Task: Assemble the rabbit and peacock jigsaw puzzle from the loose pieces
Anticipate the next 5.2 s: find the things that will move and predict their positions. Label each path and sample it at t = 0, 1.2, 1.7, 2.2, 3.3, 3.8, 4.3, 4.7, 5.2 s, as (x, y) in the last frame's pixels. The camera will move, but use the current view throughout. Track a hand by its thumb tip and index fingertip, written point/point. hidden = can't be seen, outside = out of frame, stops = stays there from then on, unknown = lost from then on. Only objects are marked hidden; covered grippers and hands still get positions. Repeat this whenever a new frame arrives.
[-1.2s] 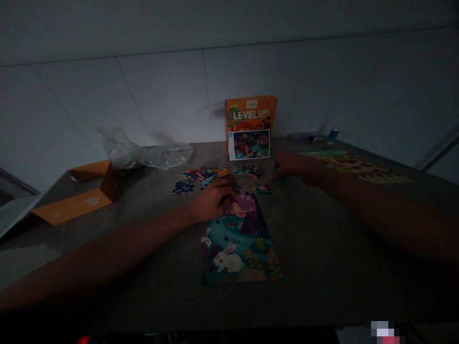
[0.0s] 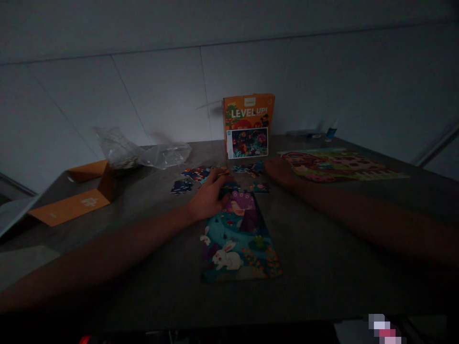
dark puzzle piece: hidden (267, 155) (257, 168) hidden hidden hidden hidden hidden hidden
left hand: (227, 194)/(236, 180) (226, 195)/(235, 189) (209, 178)/(211, 170) (214, 183)/(209, 171) (220, 191)/(226, 183) (219, 188)/(219, 185) (220, 192)/(228, 190) (217, 193)/(231, 198) (216, 193)/(228, 200)

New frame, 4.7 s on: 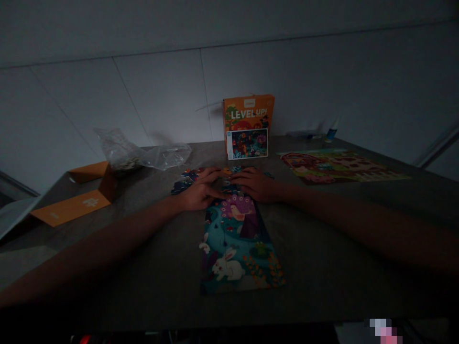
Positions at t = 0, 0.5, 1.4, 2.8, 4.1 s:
light blue patterned puzzle piece: hidden hidden (216, 177) (221, 180) (236, 178)
left hand: (218, 195)/(231, 200) (216, 195)/(229, 202) (213, 180)/(209, 173) (213, 179)/(217, 174) (216, 178)/(221, 169)
right hand: (240, 188)/(228, 185) (240, 187)/(231, 185) (241, 185)/(237, 179) (241, 190)/(226, 186) (240, 181)/(237, 181)

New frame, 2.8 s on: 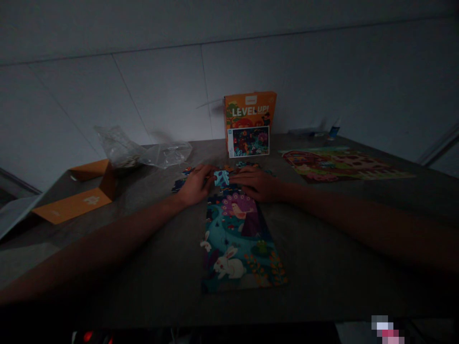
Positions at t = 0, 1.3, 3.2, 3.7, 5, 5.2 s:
light blue patterned puzzle piece: (222, 178) (237, 176) hidden hidden hidden hidden
left hand: (214, 177)/(218, 172) (217, 176)/(222, 167) (180, 175)/(178, 180) (171, 180)/(181, 180) (205, 176)/(202, 177) (206, 176)/(203, 176)
right hand: (241, 188)/(227, 184) (241, 179)/(238, 179) (251, 173)/(252, 168) stops

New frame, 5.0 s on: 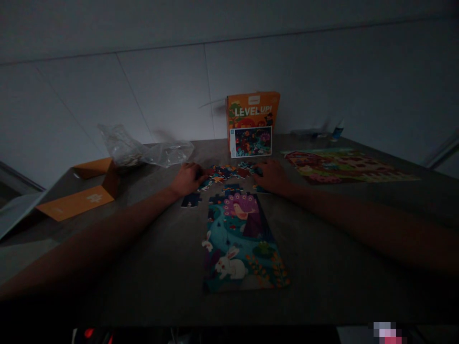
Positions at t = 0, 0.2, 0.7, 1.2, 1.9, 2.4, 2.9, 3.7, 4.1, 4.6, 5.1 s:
left hand: (207, 176)/(204, 176) (207, 176)/(205, 175) (216, 180)/(214, 161) (199, 170)/(205, 164) (209, 175)/(209, 175) (215, 179)/(213, 163) (218, 185)/(219, 167) (204, 175)/(201, 176) (206, 176)/(203, 174) (206, 177)/(203, 174) (200, 173)/(196, 167)
right hand: (253, 174)/(254, 168) (253, 174)/(254, 167) (244, 192)/(228, 176) (253, 170)/(244, 164) (261, 175)/(252, 171) (251, 184)/(232, 167) (248, 191)/(227, 180) unknown

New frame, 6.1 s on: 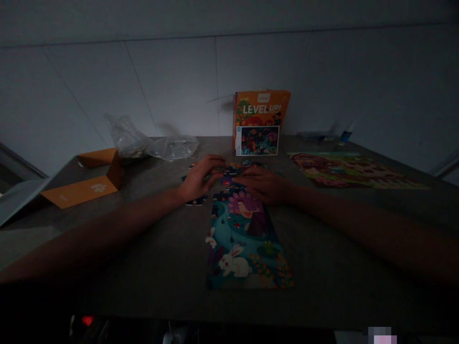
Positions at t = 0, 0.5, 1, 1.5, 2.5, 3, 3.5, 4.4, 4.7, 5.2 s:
purple and red puzzle piece: (229, 177) (249, 170) hidden hidden hidden hidden hidden hidden hidden hidden
left hand: (222, 174)/(225, 167) (184, 158)/(191, 151) (195, 164)/(193, 167) (224, 185)/(230, 178) (219, 179)/(220, 169) (214, 168)/(214, 166) (216, 176)/(220, 170) (217, 180)/(218, 165) (217, 180)/(221, 169) (215, 178)/(221, 169)
right hand: (247, 188)/(231, 181) (257, 170)/(249, 166) unknown

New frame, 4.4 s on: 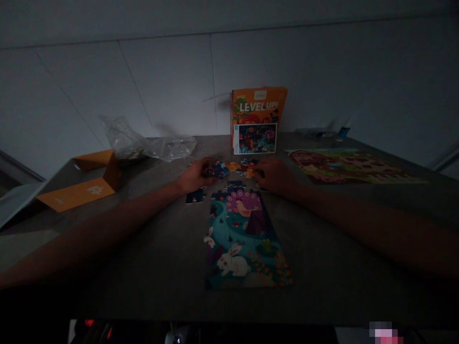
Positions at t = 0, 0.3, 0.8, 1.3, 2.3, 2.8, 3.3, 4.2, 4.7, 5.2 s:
blue and purple puzzle piece: hidden hidden hidden hidden hidden hidden (229, 166) (253, 175) (249, 174) (244, 182)
left hand: (215, 180)/(216, 164) (215, 179)/(220, 169) (213, 177)/(219, 168) (198, 165)/(199, 166) (220, 183)/(229, 178) (218, 182)/(227, 179) (216, 181)/(228, 177) (227, 193)/(232, 190) (228, 195)/(235, 189) (226, 196)/(235, 192)
right hand: (256, 172)/(255, 175) (256, 172)/(255, 174) (256, 172)/(254, 174) (256, 172)/(255, 174) (233, 176)/(226, 163) (235, 161)/(234, 165) (235, 164)/(223, 160) (253, 173)/(252, 172) (252, 174)/(251, 173) (249, 182)/(245, 177)

